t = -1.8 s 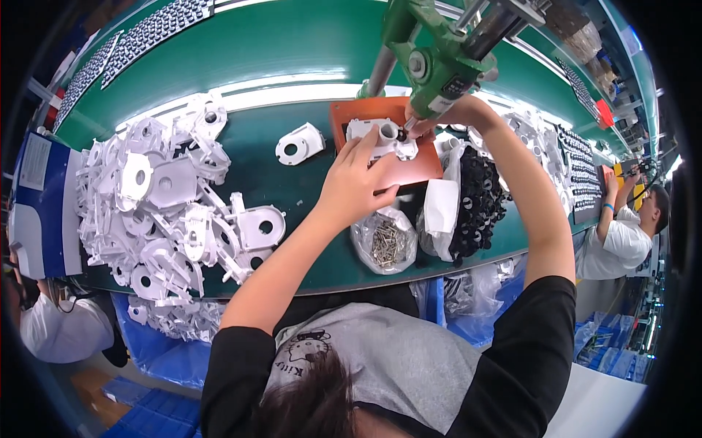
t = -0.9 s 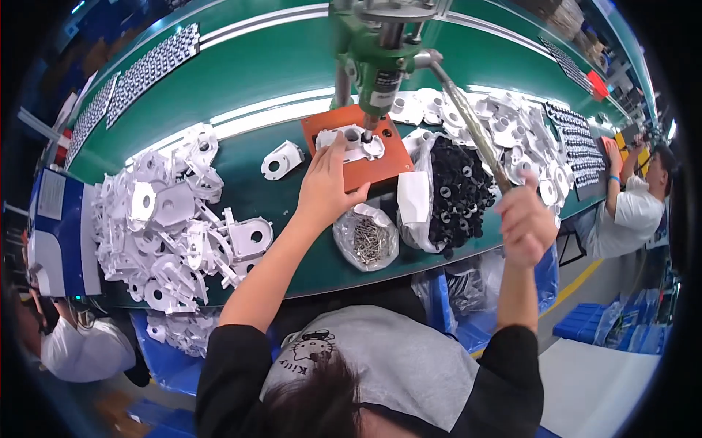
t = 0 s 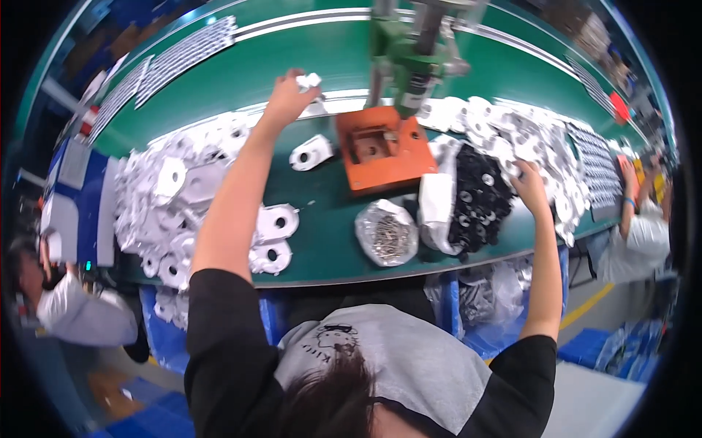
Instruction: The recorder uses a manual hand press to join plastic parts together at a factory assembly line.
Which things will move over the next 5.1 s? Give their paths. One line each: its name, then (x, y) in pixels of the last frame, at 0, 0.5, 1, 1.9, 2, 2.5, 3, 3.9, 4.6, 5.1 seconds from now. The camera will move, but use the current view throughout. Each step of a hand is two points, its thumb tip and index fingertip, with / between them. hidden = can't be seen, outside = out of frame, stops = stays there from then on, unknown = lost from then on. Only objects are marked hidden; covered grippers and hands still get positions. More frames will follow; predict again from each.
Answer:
white plastic housing assembly: (307, 82) (351, 71) stops
white plastic plate with hole: (203, 183) (208, 182) (254, 150) (354, 227) (357, 220) hidden hidden hidden hidden hidden
white plastic housing with tube: hidden (531, 148) (505, 146) (385, 228) (386, 223) (377, 193) (372, 144) (384, 141) stops
small black plastic cam: hidden hidden hidden hidden hidden hidden (497, 245) (406, 135) (403, 138) (396, 138)
left hand: (320, 89)/(302, 74) (209, 176)/(199, 164) (249, 118)/(256, 119) (379, 183)/(400, 207) (376, 184)/(402, 209) (360, 187)/(361, 181) (358, 127)/(360, 122) (375, 159)/(372, 148) (377, 161)/(381, 154) (385, 175)/(380, 156)
right hand: (515, 179)/(516, 163) (525, 160)/(522, 157) (510, 154)/(503, 128) (365, 199)/(363, 192) (375, 183)/(372, 182) (442, 198)/(446, 185) (500, 240)/(501, 239) (406, 127)/(402, 125) (405, 135)/(410, 128) (389, 240)/(391, 234)

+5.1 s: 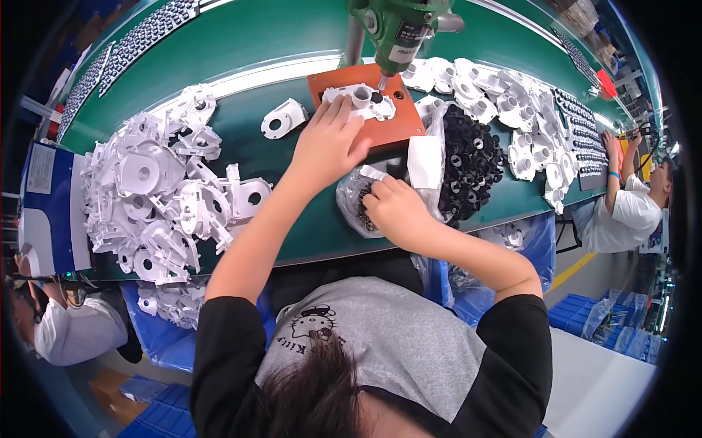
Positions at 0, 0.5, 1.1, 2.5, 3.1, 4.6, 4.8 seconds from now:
white plastic housing with tube: (362, 102) (359, 107) (350, 102) (354, 90) (362, 92) (335, 13) (335, 13)
white plastic plate with hole: (251, 198) (251, 198) (251, 198) (251, 198) (251, 198) (251, 198) (264, 189)
white plastic housing with tube: hidden hidden hidden hidden hidden (538, 155) (508, 146)
left hand: (364, 139)/(358, 119) (364, 149)/(357, 114) (364, 152)/(352, 114) (364, 153)/(357, 119) (365, 152)/(357, 119) (264, 208)/(259, 152) (264, 214)/(265, 164)
right hand: (372, 210)/(374, 203) (369, 206)/(368, 198) (387, 163)/(388, 159) (448, 21)/(433, 20) (548, 230)/(530, 220) (538, 154)/(540, 149) (520, 152)/(519, 136)

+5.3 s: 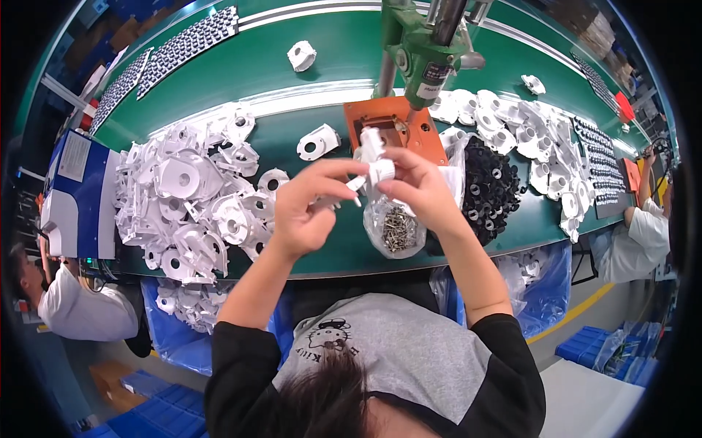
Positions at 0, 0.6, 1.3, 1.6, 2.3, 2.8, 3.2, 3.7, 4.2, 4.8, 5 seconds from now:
white plastic plate with hole: (335, 195) (348, 217) hidden hidden hidden hidden hidden hidden hidden hidden hidden
white plastic housing with tube: (375, 164) (364, 211) (389, 172) (385, 136) (394, 127) stops
small black plastic cam: hidden hidden hidden hidden (525, 173) (409, 129) (403, 127) stops
left hand: (323, 204)/(351, 194) (341, 188)/(368, 178) (372, 181)/(367, 162) (368, 121)/(356, 117) (375, 127)/(376, 109) (384, 146)/(379, 122) (383, 143)/(378, 124) (383, 143)/(378, 112) stops
right hand: (381, 186)/(376, 155) (368, 190)/(359, 190) (429, 173)/(404, 169) (513, 200)/(519, 190) (522, 168)/(522, 164) (407, 125)/(408, 120) (416, 139)/(423, 126) (390, 223)/(391, 216) (392, 217)/(394, 211) (434, 130)/(428, 117) (423, 122)/(418, 116)

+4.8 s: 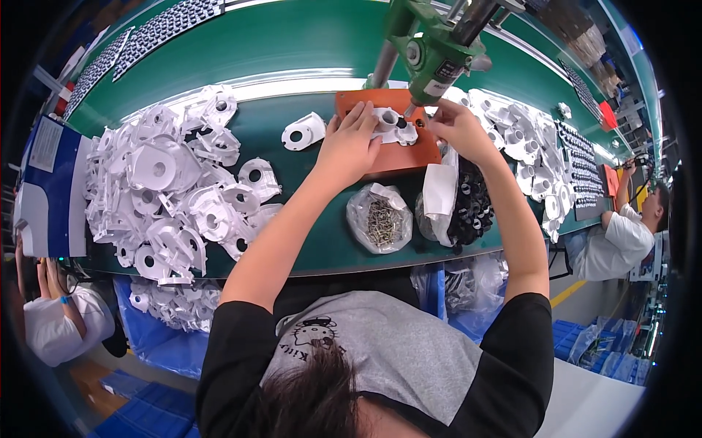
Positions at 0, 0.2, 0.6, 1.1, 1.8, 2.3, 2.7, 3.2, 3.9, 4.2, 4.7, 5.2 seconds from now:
metal press lever: hidden hidden hidden hidden hidden hidden hidden (504, 118) (478, 35) stops
white plastic housing with tube: (389, 125) (388, 124) (388, 124) (388, 123) (388, 124) (390, 124) (390, 122) (386, 122) (409, 126) (309, 73) (341, 58) (341, 58)
white plastic plate with hole: hidden hidden hidden hidden hidden hidden hidden hidden hidden hidden (240, 200) (318, 152)
white plastic housing with tube: hidden hidden hidden hidden hidden hidden hidden hidden hidden hidden (521, 150) (489, 169)
left hand: (376, 138)/(372, 106) (377, 138)/(371, 107) (376, 138)/(370, 112) (376, 138)/(370, 117) (375, 137)/(371, 109) (374, 138)/(368, 109) (376, 139)/(372, 106) (367, 140)/(362, 113) (359, 124)/(361, 105) (299, 61)/(282, 42) (244, 200)/(243, 177) (294, 134)/(301, 128)
right hand: (428, 126)/(421, 113) (416, 117)/(411, 111) (409, 112)/(407, 105) (401, 111)/(401, 108) (397, 112)/(400, 108) (412, 138)/(405, 123) (480, 15)/(468, 16) (580, 195)/(566, 184) (509, 66)/(506, 52) (511, 165)/(526, 157) (518, 165)/(534, 157) (482, 179)/(505, 145)

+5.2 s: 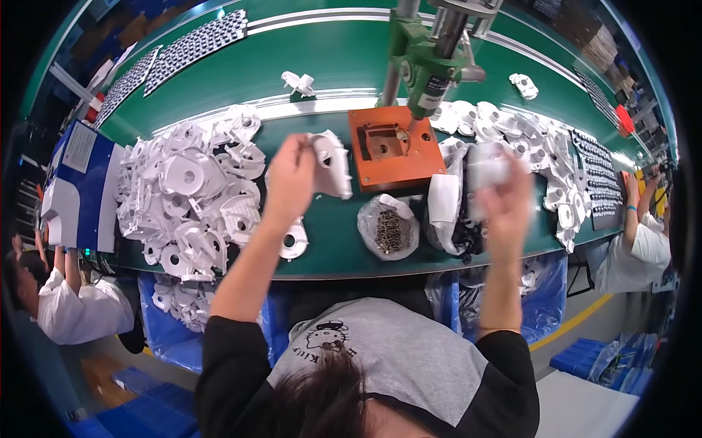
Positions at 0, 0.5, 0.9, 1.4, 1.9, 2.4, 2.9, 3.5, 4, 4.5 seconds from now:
white plastic plate with hole: (330, 164) (390, 177) (383, 188) (415, 197) (407, 208) (408, 213) hidden hidden hidden hidden
white plastic housing with tube: (488, 175) (408, 174) (398, 189) (428, 194) (420, 204) (422, 212) (385, 135) (394, 139) stops
small black plastic cam: hidden hidden hidden hidden hidden hidden (510, 213) (449, 145) (409, 134) (410, 135)
left hand: (308, 148)/(314, 143) (388, 201)/(380, 166) (403, 217)/(376, 170) (414, 226)/(409, 204) (427, 249)/(405, 209) (426, 248)/(404, 214) (367, 121)/(360, 123) (377, 146)/(378, 130) stops
right hand: (481, 184)/(504, 151) (386, 205)/(413, 166) (398, 209)/(404, 184) (432, 184)/(427, 173) (422, 191)/(427, 184) (428, 203)/(434, 189) (509, 216)/(516, 212) (456, 146)/(457, 141) (415, 129)/(412, 126) (412, 135)/(416, 130)

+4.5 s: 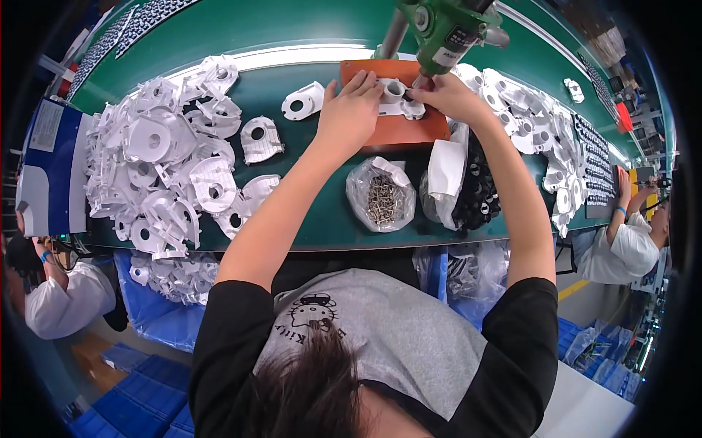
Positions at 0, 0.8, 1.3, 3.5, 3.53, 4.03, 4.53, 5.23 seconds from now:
white plastic housing with tube: (395, 96) (387, 97) (389, 93) (333, 36) (331, 35) (389, 7) stops
white plastic plate with hole: (261, 189) (261, 189) (261, 189) (261, 189) (261, 189) (271, 200) (359, 184) (366, 176)
white plastic housing with tube: hidden hidden hidden hidden hidden (573, 194) (390, 182) (395, 176)
left hand: (372, 99)/(375, 84) (369, 101)/(372, 85) (372, 100)/(375, 85) (316, 33)/(302, 24) (319, 34)/(298, 18) (274, 226)/(283, 177) (344, 163)/(376, 151) (359, 202)/(359, 168)
right hand: (410, 94)/(415, 89) (414, 137)/(416, 136) (415, 89)/(412, 77) (545, 165)/(560, 158) (548, 175)/(562, 168) (585, 189)/(592, 182) (417, 178)/(407, 151) (416, 159)/(397, 144)

